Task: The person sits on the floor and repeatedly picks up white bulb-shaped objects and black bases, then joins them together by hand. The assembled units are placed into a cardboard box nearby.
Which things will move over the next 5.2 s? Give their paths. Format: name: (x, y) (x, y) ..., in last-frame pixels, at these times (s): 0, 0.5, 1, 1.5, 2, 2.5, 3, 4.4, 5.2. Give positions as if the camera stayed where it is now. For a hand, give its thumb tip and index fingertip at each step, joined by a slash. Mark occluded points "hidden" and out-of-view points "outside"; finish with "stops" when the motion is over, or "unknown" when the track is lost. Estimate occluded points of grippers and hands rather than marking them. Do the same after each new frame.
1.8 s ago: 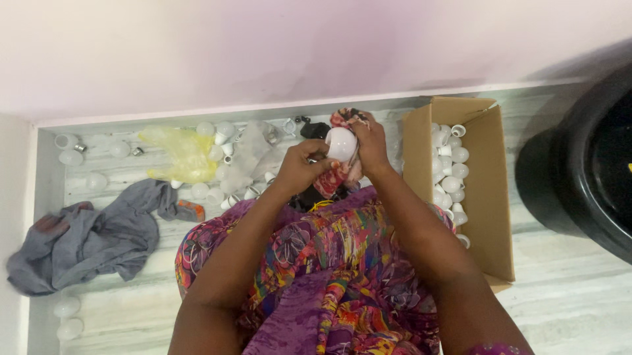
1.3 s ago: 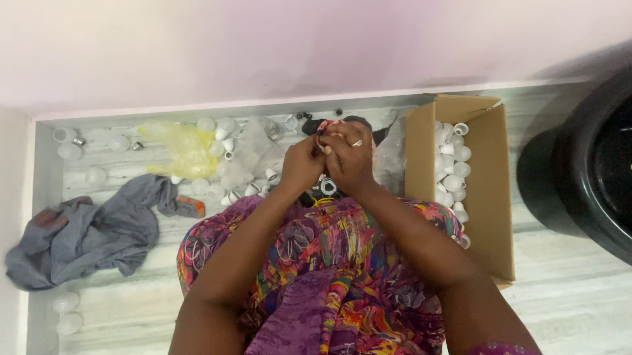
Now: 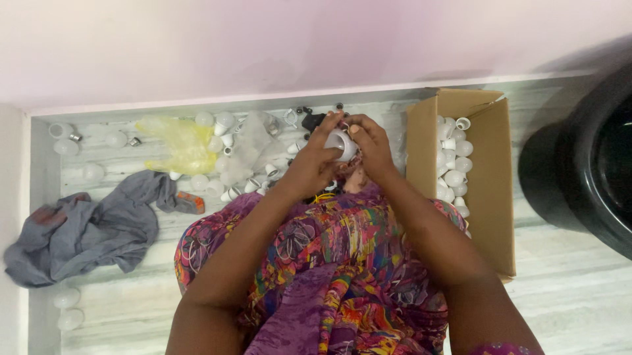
white translucent bulb dome: (341, 146) (345, 148) (350, 151) (351, 146) (352, 142) (351, 137) (328, 148) (334, 159) (316, 154)
red patterned wiping cloth: (353, 173) (341, 137) (351, 195) (361, 144) (333, 193) (354, 172) (369, 135) (348, 187) (340, 170)
left hand: (337, 164)/(343, 158) (328, 139)/(334, 131) (341, 170)/(342, 160) (322, 141)/(333, 145) (330, 142)/(342, 134) (347, 152)/(337, 122) (327, 137)/(326, 128) (338, 158)/(335, 144) (311, 136)/(312, 137)
right hand: (351, 126)/(341, 122) (334, 145)/(345, 120) (356, 127)/(346, 136) (319, 165)/(321, 147) (374, 126)/(352, 126) (376, 124)/(355, 122) (383, 121)/(388, 114) (331, 159)/(335, 152) (332, 150)/(337, 132)

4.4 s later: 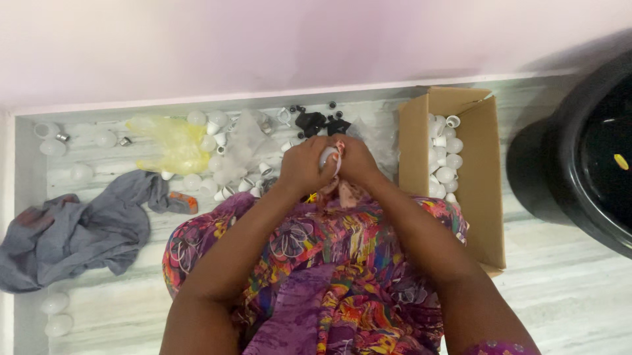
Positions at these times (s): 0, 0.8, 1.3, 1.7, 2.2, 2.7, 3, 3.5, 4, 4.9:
white translucent bulb dome: (329, 158) (311, 153) (306, 155) (304, 159) (298, 157) (295, 144) (306, 150) (305, 162) (309, 159) (309, 136)
red patterned wiping cloth: (343, 185) (335, 169) (322, 161) (318, 200) (308, 179) (349, 129) (312, 159) (315, 159) (328, 194) (317, 164)
left hand: (333, 157)/(330, 143) (306, 135)/(306, 136) (311, 136)/(307, 137) (312, 148)/(313, 142) (304, 141)/(299, 140) (282, 118)/(298, 139) (304, 131)/(314, 144) (306, 144)/(312, 156) (308, 150)/(311, 140) (306, 141)/(300, 123)
right hand: (326, 158)/(330, 151) (326, 149)/(332, 131) (312, 176)/(311, 160) (310, 190)/(299, 174) (306, 184)/(301, 166) (349, 142)/(349, 123) (307, 175)/(304, 167) (315, 166)/(308, 155) (318, 166)/(313, 175) (329, 150)/(331, 140)

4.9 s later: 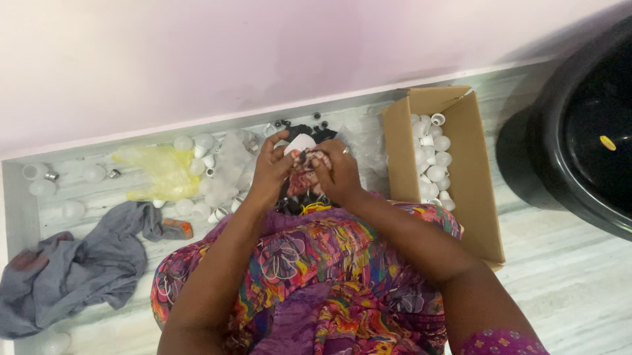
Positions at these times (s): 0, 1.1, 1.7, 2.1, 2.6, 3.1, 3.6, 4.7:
white translucent bulb dome: (299, 147) (438, 122) stops
red patterned wiping cloth: (307, 175) (346, 184) (282, 171) (285, 170) (291, 171) (308, 198) (312, 194) (299, 210)
white plastic bulb housing: hidden hidden hidden hidden (260, 186) (284, 189) (285, 169) (277, 168)
left hand: (294, 153)/(288, 136) (314, 138)/(301, 125) (242, 221)/(225, 216) (250, 208)/(231, 198) (258, 175)/(265, 182) (287, 178)/(290, 178) (292, 180)/(283, 159) (280, 184)/(278, 155)
right hand: (318, 160)/(319, 150) (302, 209)/(300, 193) (283, 176)/(283, 156) (286, 175)/(286, 157) (288, 168)/(291, 152) (295, 168)/(289, 160) (294, 168)/(293, 163) (301, 177)/(284, 169)

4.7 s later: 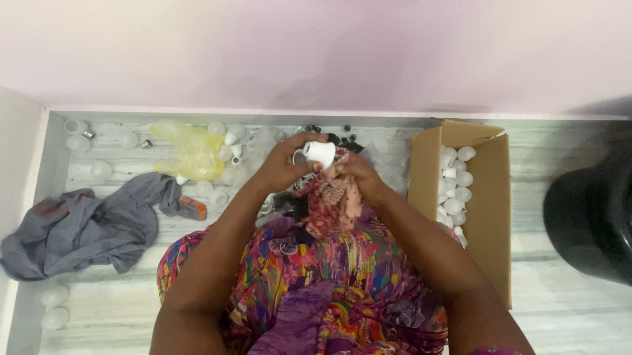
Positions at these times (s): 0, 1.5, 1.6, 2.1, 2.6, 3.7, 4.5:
red patterned wiping cloth: (331, 197) (345, 195) (342, 200) (347, 191) (343, 153) (348, 203) (343, 212)
white plastic bulb housing: (320, 153) (345, 162) (344, 164) (344, 161) (332, 159) (337, 147) (345, 165)
white plastic bulb housing: (300, 158) hidden hidden (328, 188) hidden (323, 170) (326, 183)
left hand: (320, 168)/(323, 141) (337, 179)/(343, 168) (338, 182)/(344, 170) (330, 178)/(341, 166) (332, 172)/(338, 165) (327, 154)/(335, 147) (335, 167)/(344, 159)
right hand: (340, 166)/(323, 158) (352, 143)/(343, 151) (351, 144)/(343, 152) (351, 147)/(341, 149) (344, 154)/(340, 143) (348, 152)/(340, 153) (343, 150)/(334, 154)

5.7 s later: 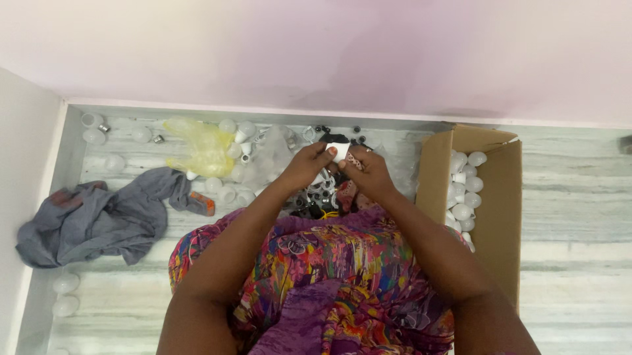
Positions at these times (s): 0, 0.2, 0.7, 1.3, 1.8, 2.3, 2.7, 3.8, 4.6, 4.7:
red patterned wiping cloth: (349, 189) (360, 179) (356, 193) (364, 154) (350, 203) (373, 143) (342, 210) (331, 205) (332, 206) (328, 210)
white plastic bulb housing: (338, 152) (352, 142) (343, 156) (319, 167) (339, 171) (320, 178) (334, 167) (327, 165) (326, 164) (329, 160)
left hand: (334, 150)/(336, 156) (331, 149)/(325, 148) (347, 169)/(350, 146) (322, 147)/(322, 174) (345, 165)/(333, 161) (322, 160)/(324, 174) (335, 158)/(330, 157) (326, 152)/(322, 154) (328, 155)/(326, 151) (330, 158)/(332, 145)
right hand: (343, 165)/(340, 157) (361, 151)/(359, 146) (351, 159)/(346, 159) (335, 184)/(333, 174) (330, 175)/(332, 163) (331, 170)/(336, 160) (330, 170)/(328, 165) (328, 182)/(321, 169) (325, 186)/(322, 171) (325, 180)/(322, 170)

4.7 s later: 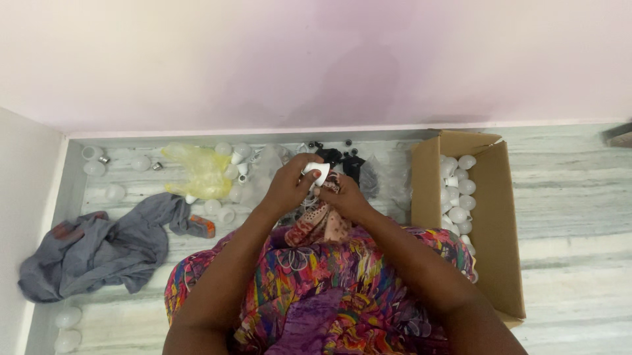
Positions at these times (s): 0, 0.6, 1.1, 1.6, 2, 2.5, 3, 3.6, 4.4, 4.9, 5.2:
red patterned wiping cloth: (321, 221) (348, 183) (341, 203) (331, 165) (341, 204) (333, 221) (363, 190) (342, 214) (329, 212) (329, 190) (331, 200)
white plastic bulb housing: (317, 173) (312, 169) (335, 170) (335, 173) (335, 177) (326, 179) (326, 181) (327, 183) (327, 177) (321, 167) (314, 184)
left hand: (318, 171)/(319, 158) (313, 166)/(312, 171) (327, 180)/(332, 171) (320, 183)/(325, 182) (327, 187)/(331, 177) (320, 184)/(325, 174) (331, 183)/(334, 190) (325, 183)/(327, 183) (325, 183)/(328, 177) (313, 170)/(317, 169) (312, 171)/(317, 171)
right hand: (316, 192)/(313, 183) (342, 162)/(343, 153) (345, 163)/(335, 167) (332, 169)/(333, 165) (340, 161)/(340, 162) (320, 193)/(323, 179) (326, 197)/(332, 167) (330, 196)/(332, 174) (320, 194)/(328, 180) (338, 174)/(338, 165) (334, 184)/(334, 174)

